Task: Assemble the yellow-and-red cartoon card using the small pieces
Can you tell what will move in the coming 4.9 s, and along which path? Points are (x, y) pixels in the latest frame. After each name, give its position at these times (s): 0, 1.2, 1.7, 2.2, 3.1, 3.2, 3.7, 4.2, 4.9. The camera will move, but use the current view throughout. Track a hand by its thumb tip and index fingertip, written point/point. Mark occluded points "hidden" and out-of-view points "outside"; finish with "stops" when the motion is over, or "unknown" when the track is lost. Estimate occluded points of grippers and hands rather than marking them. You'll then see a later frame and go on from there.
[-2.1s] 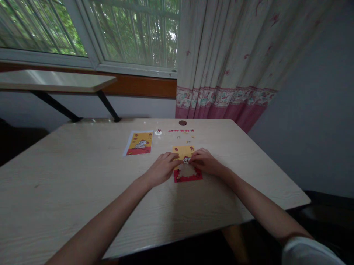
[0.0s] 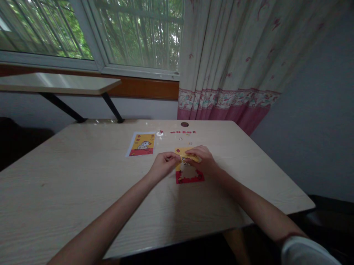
small white puzzle piece: (190, 143) (190, 143) (190, 143) (190, 143) (190, 143) (190, 143) (192, 144) (194, 156) (184, 167)
left hand: (180, 158)/(181, 160) (175, 167)/(182, 166) (174, 167)/(182, 165) (178, 170)/(182, 169) (177, 170)/(184, 169) (176, 170)/(184, 170) (171, 165)/(179, 164) (172, 162)/(180, 160) (173, 170)/(180, 170)
right hand: (185, 161)/(186, 154) (187, 165)/(186, 164) (197, 154)/(194, 153) (199, 155)/(196, 154) (197, 148)/(194, 146) (195, 145)/(193, 143) (194, 145)/(193, 144) (194, 157)/(194, 155) (187, 168)/(184, 168)

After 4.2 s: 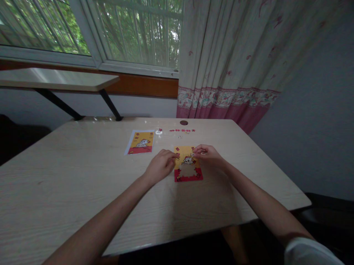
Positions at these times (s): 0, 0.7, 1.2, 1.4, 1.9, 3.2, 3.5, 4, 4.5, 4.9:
small white puzzle piece: (193, 154) (183, 166) (183, 166) hidden hidden hidden hidden hidden hidden hidden
small white puzzle piece: (180, 137) (180, 137) (180, 137) (180, 137) (180, 137) (192, 156) (187, 161) (186, 163) (186, 163) hidden
left hand: (171, 160)/(179, 158) (172, 168)/(179, 168) (171, 169)/(180, 170) (169, 167)/(180, 165) (169, 165)/(179, 163) (172, 168)/(182, 167) stops
right hand: (193, 156)/(193, 154) (186, 166)/(183, 166) (187, 167)/(185, 165) (196, 158)/(193, 152) (196, 155)/(193, 150) (193, 157)/(192, 154) (187, 164)/(187, 161) (187, 166)/(187, 162) (186, 166)/(186, 166) (191, 136)/(188, 134)

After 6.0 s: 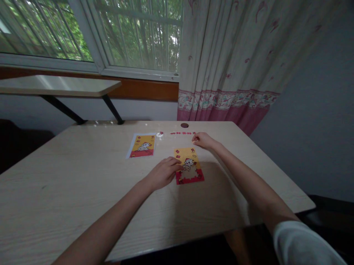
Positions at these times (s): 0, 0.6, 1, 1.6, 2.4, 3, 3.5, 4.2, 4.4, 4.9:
small white-and-yellow puzzle piece: (193, 142) (197, 154) (194, 155) (185, 162) (191, 165) (192, 165) hidden hidden hidden hidden
left hand: (174, 172)/(184, 170) (190, 161)/(192, 160) (189, 159)/(190, 160) (177, 166)/(186, 165) (182, 170)/(190, 169) (184, 170)/(190, 170) (174, 164)/(179, 159) (175, 169)/(178, 160) stops
right hand: (195, 143)/(193, 142) (199, 153)/(198, 150) (197, 156)/(197, 155) (197, 167)/(197, 166) (196, 164)/(196, 163) (196, 166)/(195, 163) (196, 164)/(194, 159) (196, 162)/(194, 157) (196, 162)/(194, 157) (196, 157)/(194, 155)

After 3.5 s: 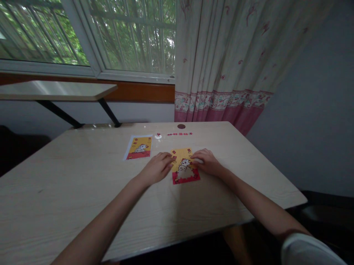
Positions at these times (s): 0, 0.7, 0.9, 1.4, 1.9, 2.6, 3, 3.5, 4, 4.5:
small red-and-white puzzle piece: (158, 134) (158, 134) (158, 134) (158, 134) (158, 134) (166, 141) (182, 161) (181, 163) (180, 162) (189, 162)
left hand: (171, 165)/(176, 160) (172, 170)/(175, 161) (172, 170)/(175, 161) (173, 171)/(176, 161) (173, 171)/(176, 161) (173, 171)/(176, 161) (177, 163)/(178, 163) (179, 166)/(181, 168) (177, 162)/(178, 165) (168, 162)/(170, 163)
right hand: (192, 164)/(191, 159) (192, 162)/(191, 157) (192, 162)/(191, 157) (192, 157)/(191, 155) (165, 137)/(163, 134) (169, 143)/(167, 143) (185, 162)/(183, 159) (183, 161)/(182, 159) (183, 164)/(182, 160) (192, 165)/(191, 161)

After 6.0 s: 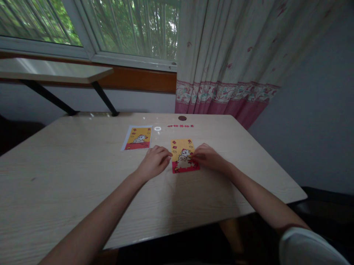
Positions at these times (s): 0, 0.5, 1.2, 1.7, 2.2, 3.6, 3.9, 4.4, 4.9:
small red puzzle piece: (192, 126) (192, 126) (192, 126) (192, 126) (192, 126) (192, 126) (196, 134) (190, 145) (181, 151)
left hand: (169, 158)/(172, 156) (169, 158)/(173, 156) (170, 159)/(173, 157) (170, 159)/(173, 157) (173, 163)/(176, 155) (173, 163)/(176, 156) (173, 162)/(176, 156) (175, 157)/(177, 155) (177, 154)/(179, 155)
right hand: (193, 159)/(192, 158) (192, 162)/(193, 162) (190, 162)/(192, 162) (191, 158)/(192, 158) (189, 159)/(190, 145) (193, 128)/(193, 125) (196, 135)/(197, 133) (190, 147)/(190, 145) (184, 154)/(181, 149)

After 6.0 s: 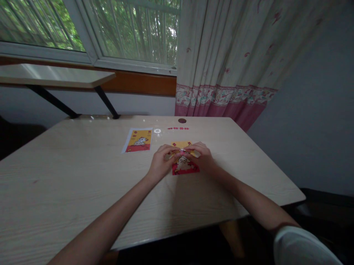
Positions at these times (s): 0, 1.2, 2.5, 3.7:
small red puzzle piece: (182, 151) (180, 165) hidden hidden
small red puzzle piece: (170, 129) (170, 129) (170, 129) (174, 137)
left hand: (180, 154)/(180, 151) (172, 161)/(174, 157) (172, 165)/(180, 164) (169, 159)/(175, 158)
right hand: (184, 154)/(184, 151) (181, 166)/(181, 165) (191, 157)/(188, 154) (176, 138)/(176, 136)

